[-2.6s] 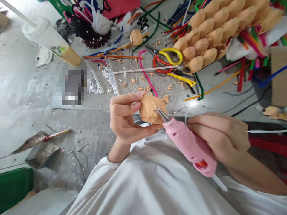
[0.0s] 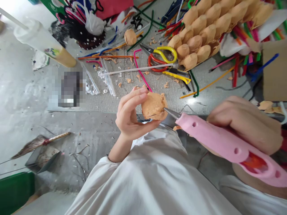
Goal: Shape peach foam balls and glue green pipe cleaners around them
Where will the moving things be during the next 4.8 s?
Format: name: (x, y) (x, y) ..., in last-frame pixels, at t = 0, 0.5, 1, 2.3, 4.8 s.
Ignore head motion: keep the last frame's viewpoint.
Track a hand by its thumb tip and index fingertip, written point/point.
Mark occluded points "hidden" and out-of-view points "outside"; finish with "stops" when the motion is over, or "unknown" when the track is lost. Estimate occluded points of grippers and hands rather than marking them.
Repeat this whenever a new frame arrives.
peach foam ball: (153, 106) (152, 106) (151, 108) (149, 111) (150, 108)
pink hot glue gun: (226, 147) (223, 150) (193, 143) (202, 148) (226, 142)
left hand: (164, 136)/(143, 97) (161, 141)/(142, 98) (167, 130)/(144, 95) (160, 141)/(141, 97) (161, 126)/(150, 110)
right hand: (208, 119)/(213, 136) (213, 123)/(220, 141) (194, 122)/(194, 133) (191, 126)/(192, 136) (204, 119)/(229, 137)

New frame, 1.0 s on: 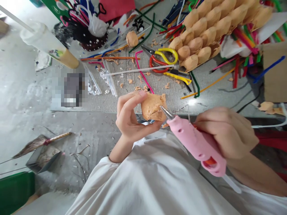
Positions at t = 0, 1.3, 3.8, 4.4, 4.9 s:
pink hot glue gun: (194, 143) (203, 147) (227, 142) (213, 139) (199, 150)
left hand: (168, 129)/(147, 95) (162, 140)/(143, 97) (162, 126)/(152, 110) (162, 121)/(146, 107) (163, 124)/(147, 104)
right hand: (195, 122)/(195, 133) (192, 126)/(194, 135) (205, 119)/(230, 136) (195, 122)/(204, 135) (192, 128)/(196, 139)

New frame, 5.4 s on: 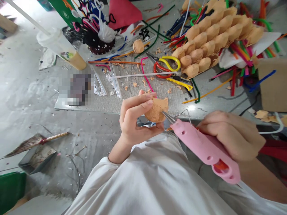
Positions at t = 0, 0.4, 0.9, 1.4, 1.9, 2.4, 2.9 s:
pink hot glue gun: (204, 148) (199, 142) (198, 144) (209, 145) (215, 142) (217, 147) (196, 139)
left hand: (170, 130)/(154, 106) (166, 123)/(153, 105) (169, 128)/(142, 110) (169, 125)/(142, 106) (167, 122)/(142, 113) (172, 132)/(143, 114) (173, 131)/(144, 112)
right hand: (197, 127)/(200, 137) (197, 122)/(201, 135) (192, 125)/(197, 136) (195, 121)/(202, 134) (193, 122)/(209, 138) (188, 125)/(208, 139) (195, 123)/(190, 129)

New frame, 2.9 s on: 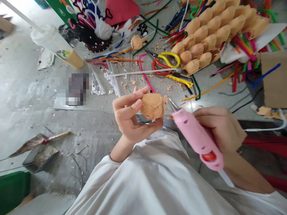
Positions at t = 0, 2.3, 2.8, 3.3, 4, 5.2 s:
pink hot glue gun: (196, 137) (216, 144) (217, 143) (205, 145) (193, 144) (209, 138)
left hand: (172, 129)/(141, 110) (166, 131)/(146, 98) (169, 137)/(144, 99) (171, 140)/(145, 101) (169, 135)/(148, 104) (165, 139)/(144, 99)
right hand: (195, 121)/(190, 128) (199, 122)/(206, 135) (191, 125)/(208, 135) (194, 124)/(197, 133) (188, 122)/(194, 133) (193, 118)/(201, 130)

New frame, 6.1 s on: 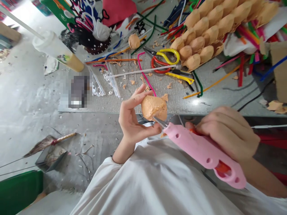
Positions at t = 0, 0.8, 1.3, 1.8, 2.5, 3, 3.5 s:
pink hot glue gun: (203, 152) (190, 141) (199, 137) (197, 139) (195, 141) (189, 147) hidden
left hand: (172, 146)/(144, 100) (176, 133)/(148, 98) (174, 133)/(149, 103) (171, 143)/(145, 103) (171, 136)/(144, 103) (171, 135)/(146, 100) (161, 124)/(142, 103)
right hand: (189, 124)/(199, 139) (188, 122)/(191, 130) (195, 119)/(199, 129) unknown

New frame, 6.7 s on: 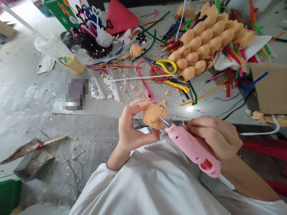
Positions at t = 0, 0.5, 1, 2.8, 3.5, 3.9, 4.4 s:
peach foam ball: (155, 116) (149, 116) (148, 116) (130, 56) (133, 61) (131, 61) (128, 58)
pink hot glue gun: (192, 148) (197, 147) (189, 99) (159, 98) stops
scissors with yellow and red handles: (160, 68) (160, 68) (160, 68) (165, 49) (152, 67) stops
left hand: (162, 131)/(148, 107) (167, 134)/(140, 112) (158, 131)/(143, 106) (126, 61)/(130, 51) (130, 68)/(131, 57) (129, 68)/(129, 61) (126, 63)/(127, 59)
right hand: (186, 125)/(189, 136) (193, 129)/(191, 137) (187, 102)/(192, 102) (165, 66)/(166, 55) (156, 82)/(164, 74) (156, 81)/(165, 75) (156, 81)/(161, 74)

